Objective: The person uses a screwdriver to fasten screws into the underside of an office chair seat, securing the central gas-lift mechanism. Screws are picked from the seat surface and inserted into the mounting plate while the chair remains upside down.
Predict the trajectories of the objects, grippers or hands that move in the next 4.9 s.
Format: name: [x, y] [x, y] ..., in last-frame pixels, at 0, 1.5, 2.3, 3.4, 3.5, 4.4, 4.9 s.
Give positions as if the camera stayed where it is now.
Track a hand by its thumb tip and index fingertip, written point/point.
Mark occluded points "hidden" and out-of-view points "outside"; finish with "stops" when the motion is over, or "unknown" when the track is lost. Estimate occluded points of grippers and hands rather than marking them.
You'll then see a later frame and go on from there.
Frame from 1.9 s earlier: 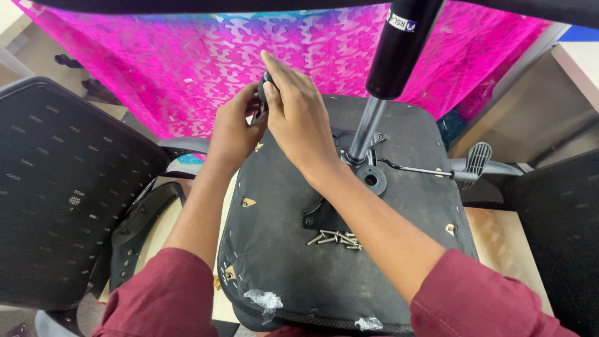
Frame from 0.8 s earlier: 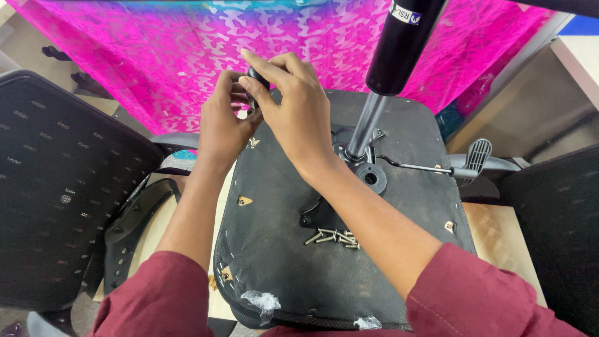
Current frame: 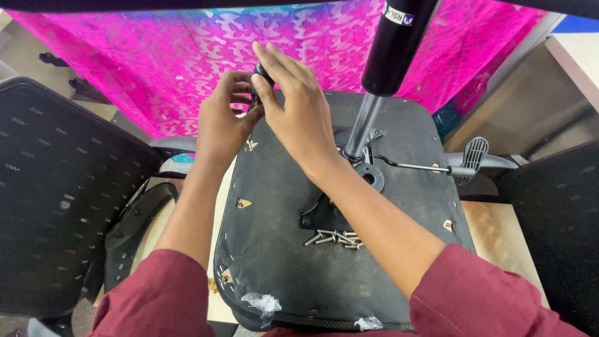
black-handled screwdriver: [256, 97] [253, 102] [252, 102] [255, 103] [260, 100] [260, 104] [270, 106]
left hand: [264, 109]/[248, 79] [261, 115]/[249, 82] [254, 111]/[247, 87] [263, 115]/[253, 88] [265, 113]/[260, 84] [269, 126]/[245, 89] [252, 146]/[250, 136]
right hand: [252, 75]/[254, 36] [249, 93]/[251, 57] [245, 92]/[245, 49] [251, 90]/[248, 53] [262, 82]/[259, 40] [254, 93]/[254, 55] [268, 95]/[269, 61]

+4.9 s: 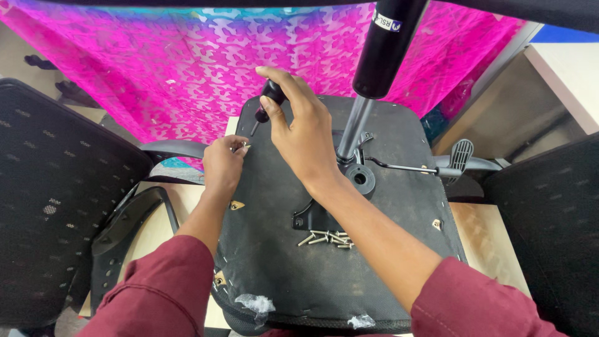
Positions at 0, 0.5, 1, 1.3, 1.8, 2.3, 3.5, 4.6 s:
black-handled screwdriver: [265, 110] [292, 131] [296, 134] [299, 132] [299, 133] [299, 132] [301, 131] [311, 129]
silver screw: [244, 146] [241, 147] [246, 146] [244, 144] [244, 143] [242, 143] [238, 140] [323, 242]
left hand: [246, 149]/[244, 139] [248, 146]/[237, 147] [247, 148]/[244, 145] [249, 145]/[238, 147] [247, 146]/[242, 136] [247, 146]/[239, 145] [247, 143]/[235, 147] [327, 249]/[327, 237]
right hand: [262, 98]/[263, 65] [295, 120]/[298, 89] [304, 115]/[311, 88] [306, 116]/[312, 90] [307, 116]/[312, 89] [304, 117]/[311, 90] [306, 115]/[311, 88] [319, 109]/[327, 84]

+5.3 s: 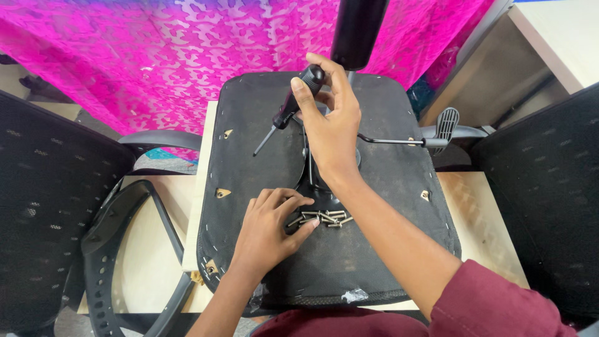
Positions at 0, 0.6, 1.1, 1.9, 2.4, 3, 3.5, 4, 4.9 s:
black-handled screwdriver: [286, 111] [291, 115] [330, 103] [428, 164] [429, 164] stops
silver screw: hidden hidden hidden [341, 214] [344, 214] [346, 207] [380, 197] stops
left hand: [315, 225]/[309, 202] [266, 196]/[264, 186] [278, 198]/[280, 191] [338, 212]/[332, 210] [340, 219]/[332, 211] [340, 207]/[334, 207] [379, 202]/[374, 198] [373, 198]/[376, 191] [378, 203]/[379, 197]
right hand: [292, 84]/[305, 61] [295, 86]/[308, 64] [380, 52]/[378, 22] [471, 111]/[445, 134] [472, 111]/[445, 134] [470, 113]/[445, 134] [470, 114]/[445, 137] [475, 113]/[450, 134] [477, 116]/[450, 135]

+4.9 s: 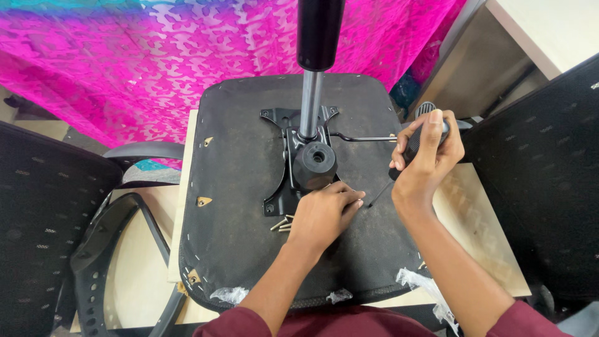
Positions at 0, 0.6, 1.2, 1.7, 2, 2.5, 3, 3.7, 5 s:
black-handled screwdriver: [402, 165] [401, 164] [404, 155] [393, 157] [383, 155] [379, 159] [381, 162] [380, 161] [384, 163]
left hand: [358, 204]/[359, 198] [366, 206]/[360, 185] [362, 200]/[358, 197] [359, 198]/[357, 190] [360, 201]/[356, 194] [361, 202]/[356, 195] [358, 202]/[355, 194] [359, 203]/[355, 194] [393, 175]/[381, 155]
right hand: [438, 112]/[416, 132] [439, 111]/[417, 129] [467, 95]/[428, 117] [442, 108]/[415, 101] [404, 112]/[410, 102] [393, 114]/[396, 98] [394, 119]/[399, 105] [393, 117]/[399, 103] [412, 143]/[408, 124]

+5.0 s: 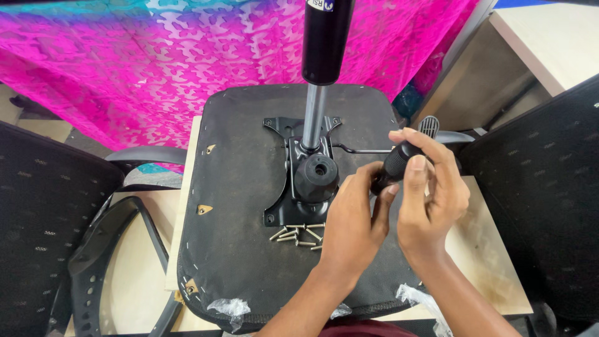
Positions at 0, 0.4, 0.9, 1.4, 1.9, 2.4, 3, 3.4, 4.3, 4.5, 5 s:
black-handled screwdriver: [386, 177] [388, 179] [388, 174] [384, 173] [383, 180] [377, 188] [381, 186] [379, 186] [386, 183] stops
left hand: [394, 189]/[382, 168] [398, 189]/[382, 173] [393, 187]/[380, 170] [388, 187]/[384, 166] [389, 196]/[378, 170] [385, 204]/[371, 170] [388, 197]/[373, 176] [389, 201]/[374, 176] [396, 199]/[380, 171] [389, 191]/[379, 168] [388, 194]/[376, 172]
right hand: [414, 158]/[410, 139] [418, 162]/[411, 143] [410, 159]/[412, 137] [401, 153]/[406, 133] [395, 157]/[405, 136] [381, 158]/[390, 138] [400, 158]/[397, 144] [388, 156]/[398, 143] [400, 152]/[404, 138] [416, 150]/[408, 132] [410, 155]/[401, 135]

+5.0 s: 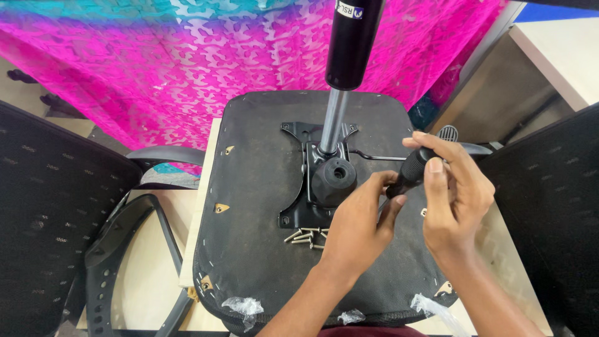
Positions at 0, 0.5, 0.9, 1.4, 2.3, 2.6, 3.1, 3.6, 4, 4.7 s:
right hand: [430, 161]/[421, 140] [425, 161]/[422, 144] [426, 158]/[423, 141] [414, 150]/[421, 133] [411, 150]/[421, 135] [422, 157]/[424, 140] [411, 151]/[418, 131] [406, 157]/[416, 140] [405, 156]/[414, 139] [414, 149]/[416, 131]

